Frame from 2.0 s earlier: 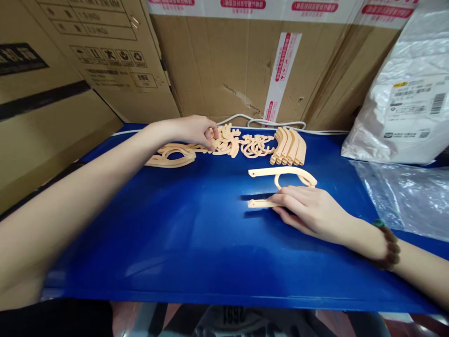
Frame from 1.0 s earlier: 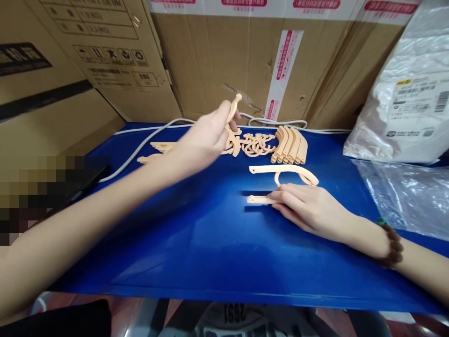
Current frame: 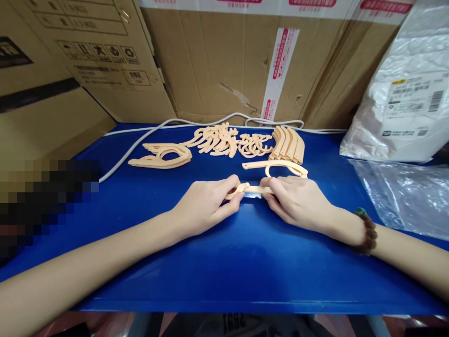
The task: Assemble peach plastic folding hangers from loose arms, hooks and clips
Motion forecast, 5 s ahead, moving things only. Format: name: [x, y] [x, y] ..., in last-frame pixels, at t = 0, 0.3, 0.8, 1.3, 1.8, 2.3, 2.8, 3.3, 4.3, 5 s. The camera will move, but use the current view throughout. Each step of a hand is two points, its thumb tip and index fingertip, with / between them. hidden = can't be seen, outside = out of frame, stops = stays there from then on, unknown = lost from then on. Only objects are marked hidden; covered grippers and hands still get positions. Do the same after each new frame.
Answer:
peach plastic clip: [237, 191] [243, 194] [241, 193] [241, 195] [241, 198] [243, 197] hidden hidden [243, 197] [244, 198]
left hand: [242, 193]/[231, 199] [240, 197]/[232, 205] [238, 194]/[235, 203] [237, 194]/[235, 202] [251, 205]/[233, 202] stops
right hand: [265, 194]/[263, 189] [262, 203]/[257, 190] [260, 205]/[259, 198] [262, 200]/[259, 191] [261, 202]/[262, 192] [262, 203]/[264, 197] stops

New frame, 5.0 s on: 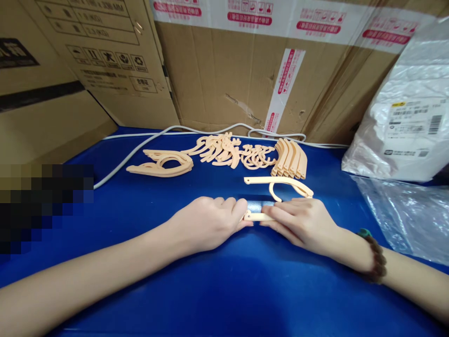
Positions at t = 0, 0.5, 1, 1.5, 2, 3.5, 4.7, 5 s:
peach plastic clip: [246, 213] hidden hidden hidden [238, 221] [239, 216] [234, 215] [241, 214]
left hand: [252, 219]/[233, 217] [252, 220]/[232, 219] [249, 218]/[232, 218] [246, 218]/[233, 220] [248, 230]/[235, 224] [245, 217]/[233, 219] stops
right hand: [266, 221]/[265, 215] [266, 222]/[267, 218] [265, 222]/[267, 219] [264, 222]/[268, 219] [263, 222]/[265, 218] [264, 218]/[264, 211] [266, 217]/[268, 206] [282, 193]/[279, 191]

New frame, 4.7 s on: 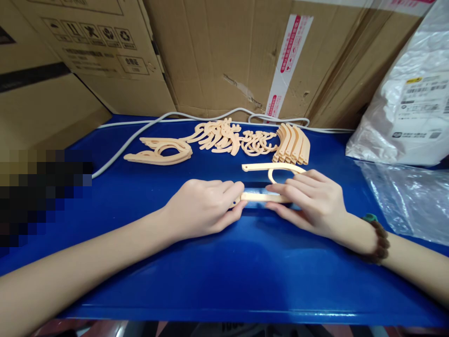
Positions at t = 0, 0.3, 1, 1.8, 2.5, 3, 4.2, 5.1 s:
peach folding hanger with hook: [281, 178] [283, 181] [282, 184] [280, 177] [279, 177] [281, 177] [279, 175] [259, 193]
peach plastic clip: [236, 200] [243, 199] [199, 190] [245, 168] [250, 176] [251, 178] [247, 192] [243, 182]
left hand: [244, 200]/[232, 202] [245, 202]/[240, 201] [228, 228]/[229, 232] [223, 189]/[238, 195] [224, 186]/[241, 188] [245, 202]/[239, 193] [237, 197]/[239, 199] [230, 185]/[229, 184]
right hand: [269, 202]/[270, 192] [285, 178]/[282, 177] [285, 170]/[277, 167] [283, 172]/[278, 168] [281, 173]/[280, 167] [284, 171]/[282, 169] [281, 171]/[278, 168] [269, 199]/[261, 187]

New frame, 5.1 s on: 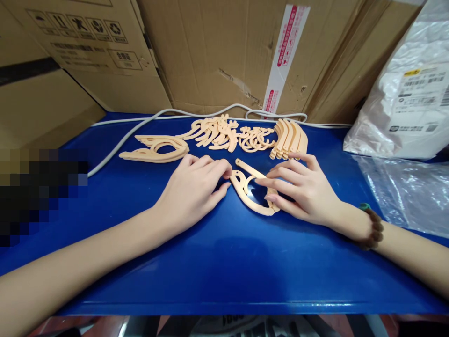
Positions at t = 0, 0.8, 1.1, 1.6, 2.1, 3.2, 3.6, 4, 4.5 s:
peach folding hanger with hook: [257, 189] [232, 188] [227, 182] stops
peach plastic clip: [240, 178] [245, 176] [244, 172] [242, 170] stops
left hand: [228, 181]/[227, 180] [229, 180]/[239, 176] [230, 171]/[233, 176] [218, 167]/[225, 175] [221, 171]/[231, 172] stops
right hand: [267, 195]/[258, 183] [268, 202]/[252, 192] [268, 194]/[253, 182] [268, 204]/[255, 194] [266, 215]/[252, 199] [300, 143]/[292, 137] [301, 143]/[292, 135] [305, 142]/[296, 134] [314, 146]/[300, 137]

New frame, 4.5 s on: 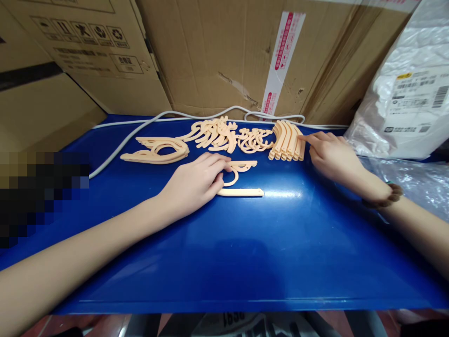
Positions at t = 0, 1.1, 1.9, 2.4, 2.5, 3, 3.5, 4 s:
peach folding hanger with hook: [229, 180] [229, 180] [229, 180] [230, 181] [230, 181] [230, 181] [232, 182] [237, 186]
peach plastic clip: [242, 168] [242, 169] [242, 169] [243, 170] [243, 169] [243, 169] [245, 171] [248, 175]
curved peach hanger arm: [302, 142] [302, 142] [302, 142] [312, 155] [312, 155] [306, 148] [304, 141] [304, 141]
left hand: [222, 174]/[231, 172] [222, 175]/[230, 173] [222, 174]/[232, 172] [223, 175]/[231, 174] [224, 175]/[231, 173] [224, 175]/[232, 173] [224, 177]/[234, 175] [225, 146]/[223, 150]
right hand: [312, 146]/[298, 138] [308, 147]/[300, 138] [310, 145]/[304, 129] [310, 147]/[315, 146] [309, 148]/[315, 146] [307, 144]/[305, 143] [309, 146]/[308, 129] [278, 171]/[270, 160]

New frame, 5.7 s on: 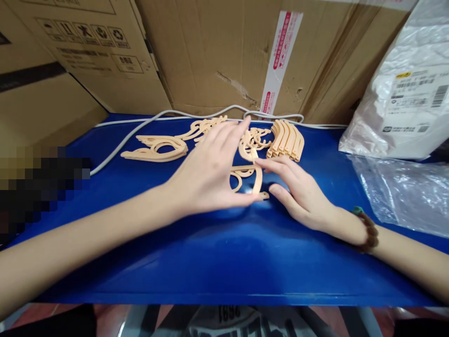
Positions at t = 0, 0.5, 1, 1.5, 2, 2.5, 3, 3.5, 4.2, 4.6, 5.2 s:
peach folding hanger with hook: [235, 183] [235, 183] [233, 183] [229, 182] [227, 183] [228, 187] [228, 185] [226, 181] [229, 180] [228, 178] [228, 175]
peach plastic clip: [244, 173] [244, 173] [245, 173] [241, 172] [242, 174] [241, 174] [240, 169] [236, 164] [237, 164] [237, 163] [238, 160]
peach plastic clip: [257, 171] [265, 161] [274, 165] [268, 186] [266, 182] [263, 184] [264, 182] [263, 181] [264, 177] [266, 175] [266, 174]
left hand: [260, 191]/[256, 118] [249, 198]/[247, 139] [240, 190]/[239, 163] [233, 189]/[234, 173] [233, 189]/[235, 175] [236, 190]/[235, 169] [235, 192]/[236, 155] [235, 189]/[239, 154] [242, 198]/[237, 196] [241, 193]/[234, 193] [239, 186]/[230, 191]
right hand: [269, 190]/[253, 164] [274, 169]/[259, 168] [268, 173]/[273, 170] [262, 188]/[277, 196] [265, 186]/[273, 195] [265, 189]/[264, 192] [266, 185]/[264, 186] [265, 185]/[263, 185] [264, 183]/[261, 179] [267, 180]/[264, 178] [267, 179]/[266, 178]

